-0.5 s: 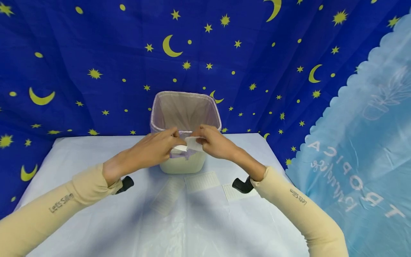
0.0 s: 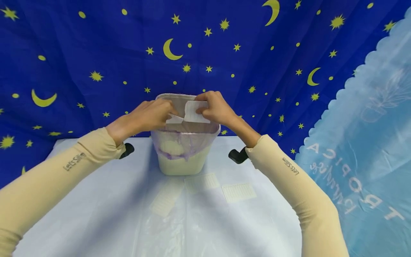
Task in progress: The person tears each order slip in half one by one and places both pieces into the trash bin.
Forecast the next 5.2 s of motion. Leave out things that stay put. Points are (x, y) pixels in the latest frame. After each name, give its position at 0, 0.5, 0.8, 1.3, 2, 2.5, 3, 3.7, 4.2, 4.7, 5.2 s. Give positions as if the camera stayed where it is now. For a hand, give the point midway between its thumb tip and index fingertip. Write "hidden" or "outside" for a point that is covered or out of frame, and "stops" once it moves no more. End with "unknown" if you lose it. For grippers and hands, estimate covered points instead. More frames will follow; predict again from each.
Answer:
white paper order slip: (186, 114) (184, 113) (184, 116) (184, 123) (184, 129) hidden hidden hidden hidden hidden hidden
left hand: (173, 119) (169, 108) (171, 110) (169, 117) (173, 121) (171, 114) (159, 120) (157, 155) (159, 170) (159, 180) (160, 190)
right hand: (194, 108) (191, 105) (192, 107) (194, 114) (191, 125) (187, 119) (172, 129) (162, 161) (160, 170) (162, 173) (165, 184)

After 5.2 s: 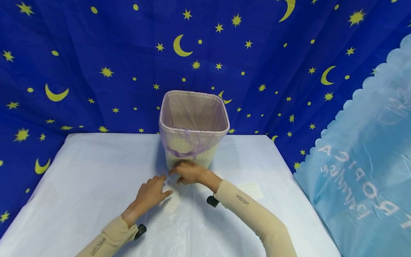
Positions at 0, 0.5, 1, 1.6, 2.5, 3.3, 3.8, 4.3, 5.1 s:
white paper order slip: (173, 200) (173, 200) (173, 200) (170, 199) (169, 200) (178, 192) (185, 190) (187, 188) (188, 188)
left hand: (167, 187) (168, 191) (167, 195) (165, 201) (165, 190) (176, 186) (183, 182) (185, 178) (182, 177)
right hand: (172, 181) (171, 186) (171, 187) (168, 191) (168, 188) (183, 180) (191, 178) (194, 176) (190, 176)

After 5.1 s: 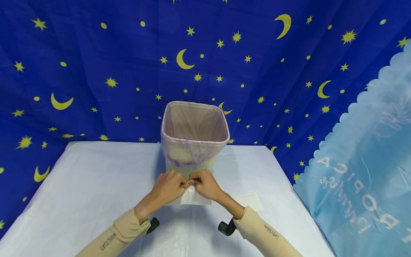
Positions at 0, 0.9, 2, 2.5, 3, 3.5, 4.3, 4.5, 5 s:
white paper order slip: (190, 196) (188, 188) (189, 190) (188, 187) (187, 186) (188, 187) (190, 189) stops
left hand: (182, 186) (182, 195) (180, 190) (186, 187) (184, 193) (181, 194) (187, 189) (186, 191) (185, 195)
right hand: (190, 185) (187, 191) (188, 184) (188, 186) (186, 188) (186, 188) (189, 187) (189, 188) (188, 194)

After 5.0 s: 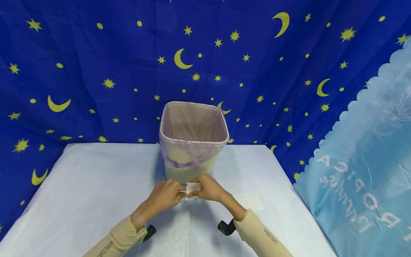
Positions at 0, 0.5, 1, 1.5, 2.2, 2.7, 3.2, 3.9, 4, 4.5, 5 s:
white paper order slip: (189, 191) (186, 190) (187, 190) (187, 190) (184, 190) (182, 192) (184, 180) (188, 133) (189, 129) (190, 128) (192, 131)
left hand: (185, 196) (182, 197) (183, 196) (182, 195) (175, 197) (163, 196) (167, 179) (178, 126) (179, 122) (177, 122) (177, 128)
right hand: (188, 195) (186, 194) (188, 194) (185, 194) (185, 194) (192, 192) (190, 177) (199, 131) (201, 126) (202, 127) (204, 130)

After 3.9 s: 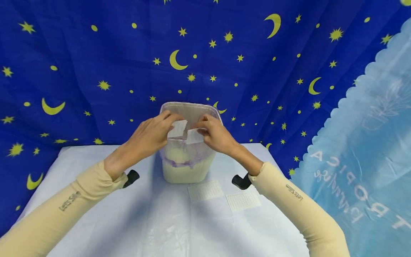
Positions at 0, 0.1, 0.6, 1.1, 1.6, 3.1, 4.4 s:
left hand: (175, 126) (176, 122) (174, 122) (175, 128) (177, 130) (203, 171) (194, 203)
right hand: (196, 130) (198, 125) (199, 126) (201, 129) (203, 131) (208, 162) (204, 189)

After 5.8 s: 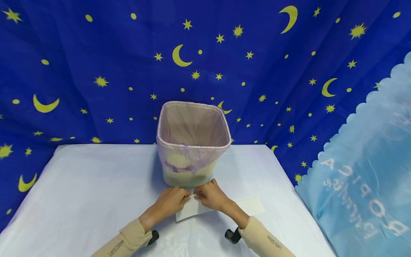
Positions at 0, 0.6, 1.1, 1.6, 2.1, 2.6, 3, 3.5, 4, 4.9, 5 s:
white paper order slip: (193, 208) (188, 204) (188, 201) (189, 203) (190, 202) (185, 200) (185, 200) (187, 199) (187, 196) (187, 198) (188, 199)
left hand: (186, 202) (186, 197) (185, 193) (183, 194) (182, 192) (183, 197) (182, 199) (183, 194) (182, 197) stops
right hand: (192, 198) (187, 195) (190, 191) (186, 192) (185, 191) (183, 195) (187, 193) (186, 191) (185, 194) stops

